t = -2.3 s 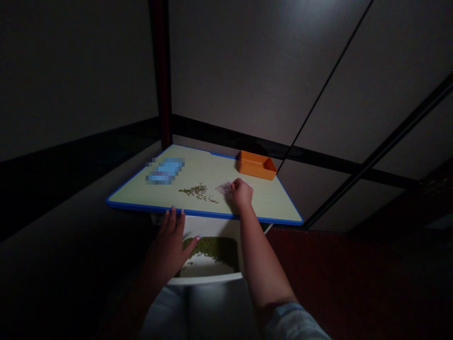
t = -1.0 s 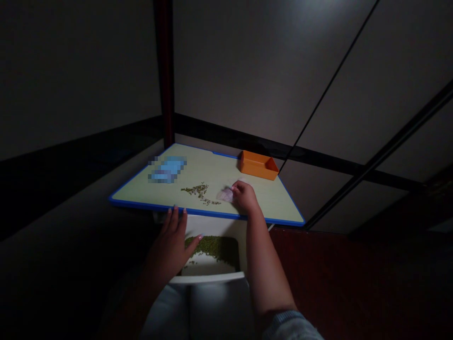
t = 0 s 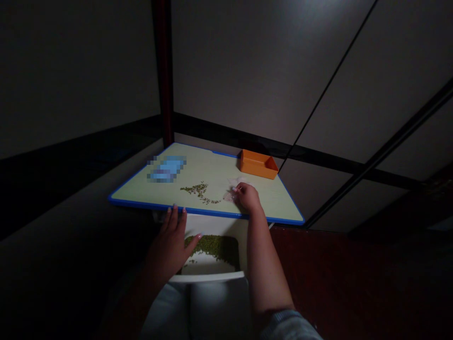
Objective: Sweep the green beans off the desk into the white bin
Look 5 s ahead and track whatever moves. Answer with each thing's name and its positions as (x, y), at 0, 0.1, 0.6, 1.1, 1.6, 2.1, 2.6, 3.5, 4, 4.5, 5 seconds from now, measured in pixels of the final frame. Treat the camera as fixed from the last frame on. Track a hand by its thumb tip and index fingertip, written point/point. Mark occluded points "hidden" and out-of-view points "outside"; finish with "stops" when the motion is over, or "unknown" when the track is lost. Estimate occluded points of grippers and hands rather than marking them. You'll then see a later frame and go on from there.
small translucent pink plastic scraper: (230, 195) (229, 195) (226, 195) (227, 199) (226, 198) (225, 198) (225, 197) (222, 202) (226, 196) (228, 193) (224, 196)
right hand: (235, 189)/(234, 192) (234, 190)/(235, 192) (233, 189)/(233, 191) (232, 192)/(233, 196) (232, 192)/(232, 195) (231, 191)/(232, 195) (230, 191)/(230, 195) (227, 195)/(229, 199) (232, 190)/(234, 194) (234, 189)/(235, 193) (230, 190)/(231, 194)

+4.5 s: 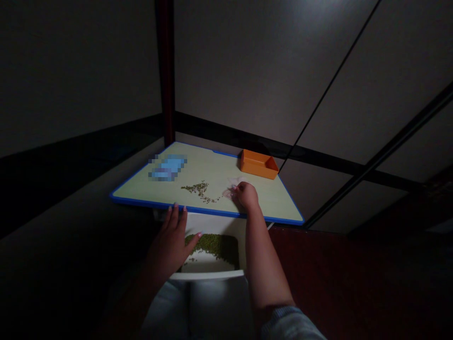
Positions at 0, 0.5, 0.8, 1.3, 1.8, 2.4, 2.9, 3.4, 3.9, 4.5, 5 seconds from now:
small translucent pink plastic scraper: (229, 193) (224, 196) (225, 197) (224, 197) (225, 201) (226, 202) (222, 200) (222, 200) (223, 202) (220, 202) (225, 196)
right hand: (235, 189)/(236, 192) (230, 190)/(231, 194) (231, 190)/(233, 195) (229, 190)/(231, 194) (229, 194)/(231, 197) (230, 194)/(232, 198) (228, 194)/(230, 198) (227, 193)/(230, 197) (227, 195)/(230, 199) (225, 196)/(228, 200) (231, 190)/(233, 195)

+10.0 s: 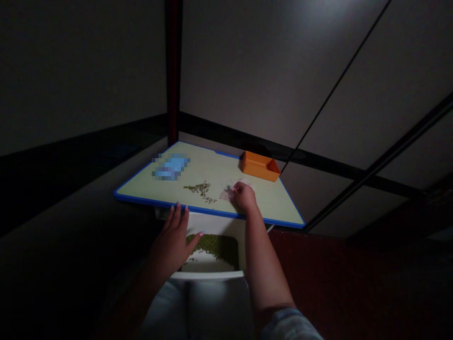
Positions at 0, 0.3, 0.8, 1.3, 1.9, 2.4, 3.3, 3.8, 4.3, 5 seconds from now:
small translucent pink plastic scraper: (226, 195) (225, 197) (223, 199) (224, 196) (222, 198) (222, 202) (220, 201) (226, 196) (223, 194) (222, 196)

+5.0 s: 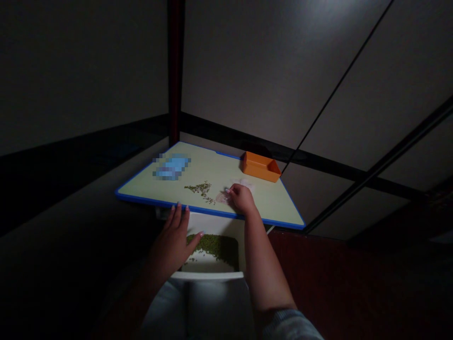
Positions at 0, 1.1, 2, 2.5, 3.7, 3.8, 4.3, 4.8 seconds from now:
small translucent pink plastic scraper: (222, 196) (222, 202) (218, 202) (217, 202) (221, 200) (220, 197) (235, 190) (228, 188)
right hand: (228, 191)/(228, 195) (227, 195)/(228, 199) (223, 195)/(224, 199) (223, 196)/(225, 200) (226, 194)/(228, 197) (227, 192)/(229, 196) (242, 185)/(242, 189) (233, 184)/(234, 188)

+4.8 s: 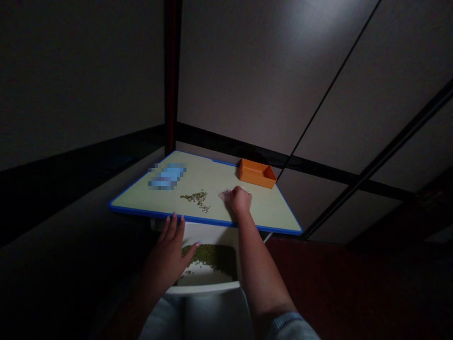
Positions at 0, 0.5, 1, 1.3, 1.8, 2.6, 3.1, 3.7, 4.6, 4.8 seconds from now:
small translucent pink plastic scraper: (225, 195) (201, 204) (213, 200) (223, 195) (217, 196) (201, 191) (210, 200) (219, 199) (230, 207) (229, 209)
right hand: (229, 192)/(231, 195) (206, 198)/(208, 202) (219, 196)/(220, 198) (229, 190)/(230, 193) (223, 190)/(226, 192) (204, 187)/(205, 188) (214, 196)/(214, 198) (228, 192)/(227, 193) (238, 203)/(236, 205) (237, 204)/(235, 205)

